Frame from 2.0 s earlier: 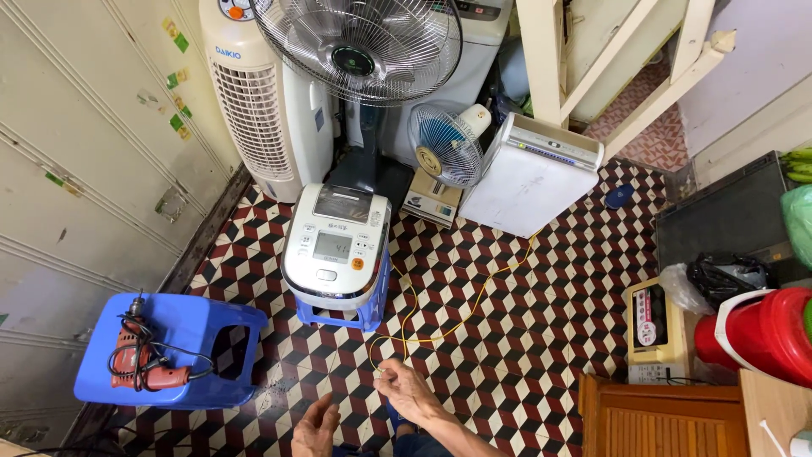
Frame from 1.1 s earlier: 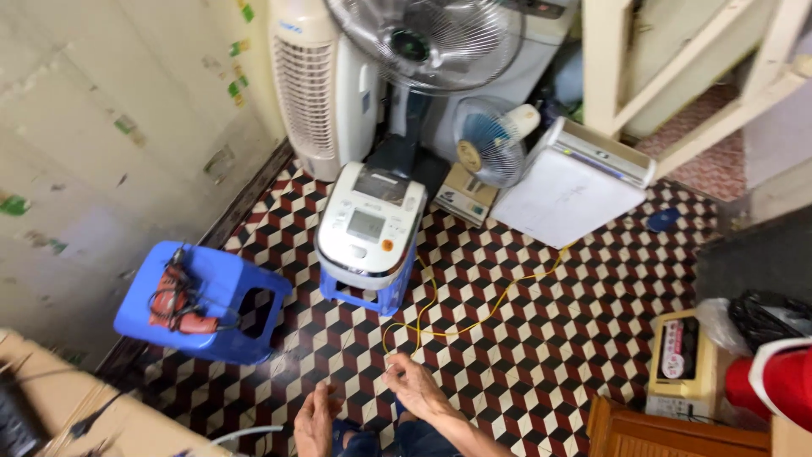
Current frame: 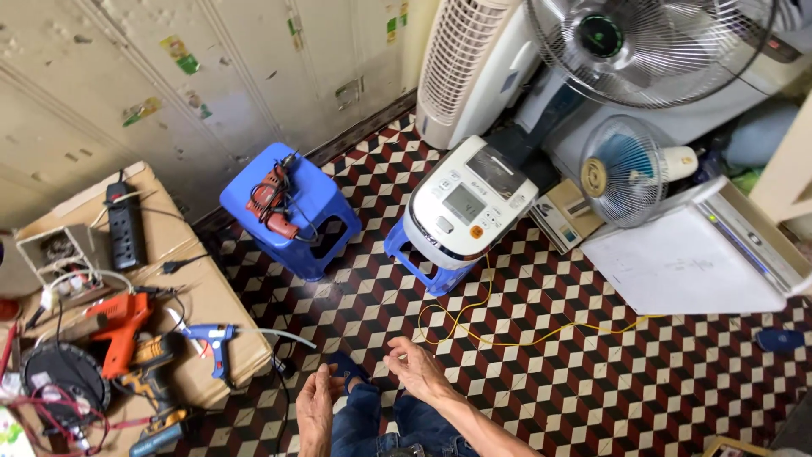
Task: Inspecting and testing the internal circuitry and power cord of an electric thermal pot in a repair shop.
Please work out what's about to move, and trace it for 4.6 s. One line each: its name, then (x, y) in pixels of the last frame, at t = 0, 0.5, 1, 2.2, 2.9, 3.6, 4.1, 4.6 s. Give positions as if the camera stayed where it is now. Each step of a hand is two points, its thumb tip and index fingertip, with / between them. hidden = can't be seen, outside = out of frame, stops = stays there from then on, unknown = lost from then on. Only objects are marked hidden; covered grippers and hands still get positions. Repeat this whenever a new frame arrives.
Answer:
left hand: (324, 366)/(337, 371) (317, 403)/(330, 403) (306, 398)/(316, 395) outside outside outside outside outside
right hand: (386, 359)/(391, 345) (369, 380)/(372, 364) (354, 383)/(359, 365) outside outside outside outside outside

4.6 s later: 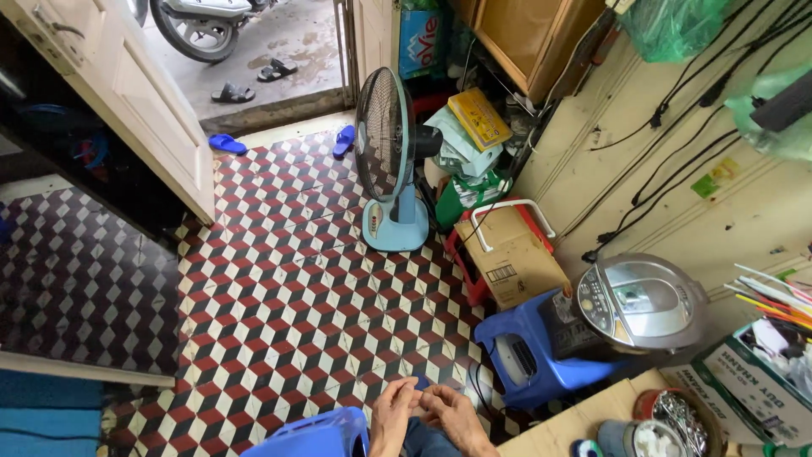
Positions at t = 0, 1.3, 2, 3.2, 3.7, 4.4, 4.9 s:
black power cord: (478, 385) (478, 385) (478, 385) (476, 298) (512, 276) (478, 289) (473, 289)
left hand: (408, 385)/(415, 381) (396, 292)/(400, 314) (413, 313)/(418, 319) (454, 260)/(456, 265) (461, 268)/(463, 273) (501, 271)/(500, 281) (508, 275)/(509, 283)
right hand: (426, 394)/(423, 399) (419, 312)/(411, 330) (421, 349)/(419, 349) (479, 299)/(479, 303) (509, 270)/(508, 271) (453, 301)/(455, 301) (457, 300)/(464, 297)

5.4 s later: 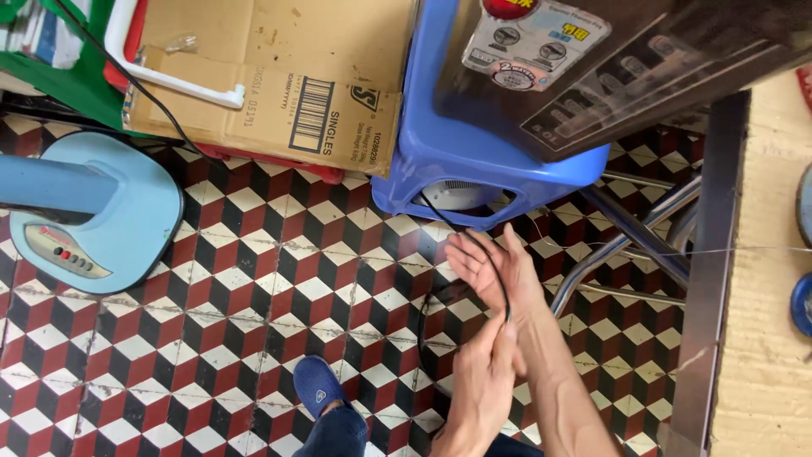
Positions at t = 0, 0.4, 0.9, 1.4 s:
black power cord: (500, 282) (516, 299) (466, 246) (469, 246)
small white appliance: (457, 196) (457, 196) (457, 196) (438, 198)
left hand: (512, 327)/(516, 309) (472, 330)/(475, 317) (450, 190)/(429, 192) (422, 179)/(426, 189)
right hand: (510, 221)/(464, 228) (500, 231)/(488, 225) (465, 258)/(461, 242) (469, 276)/(455, 262)

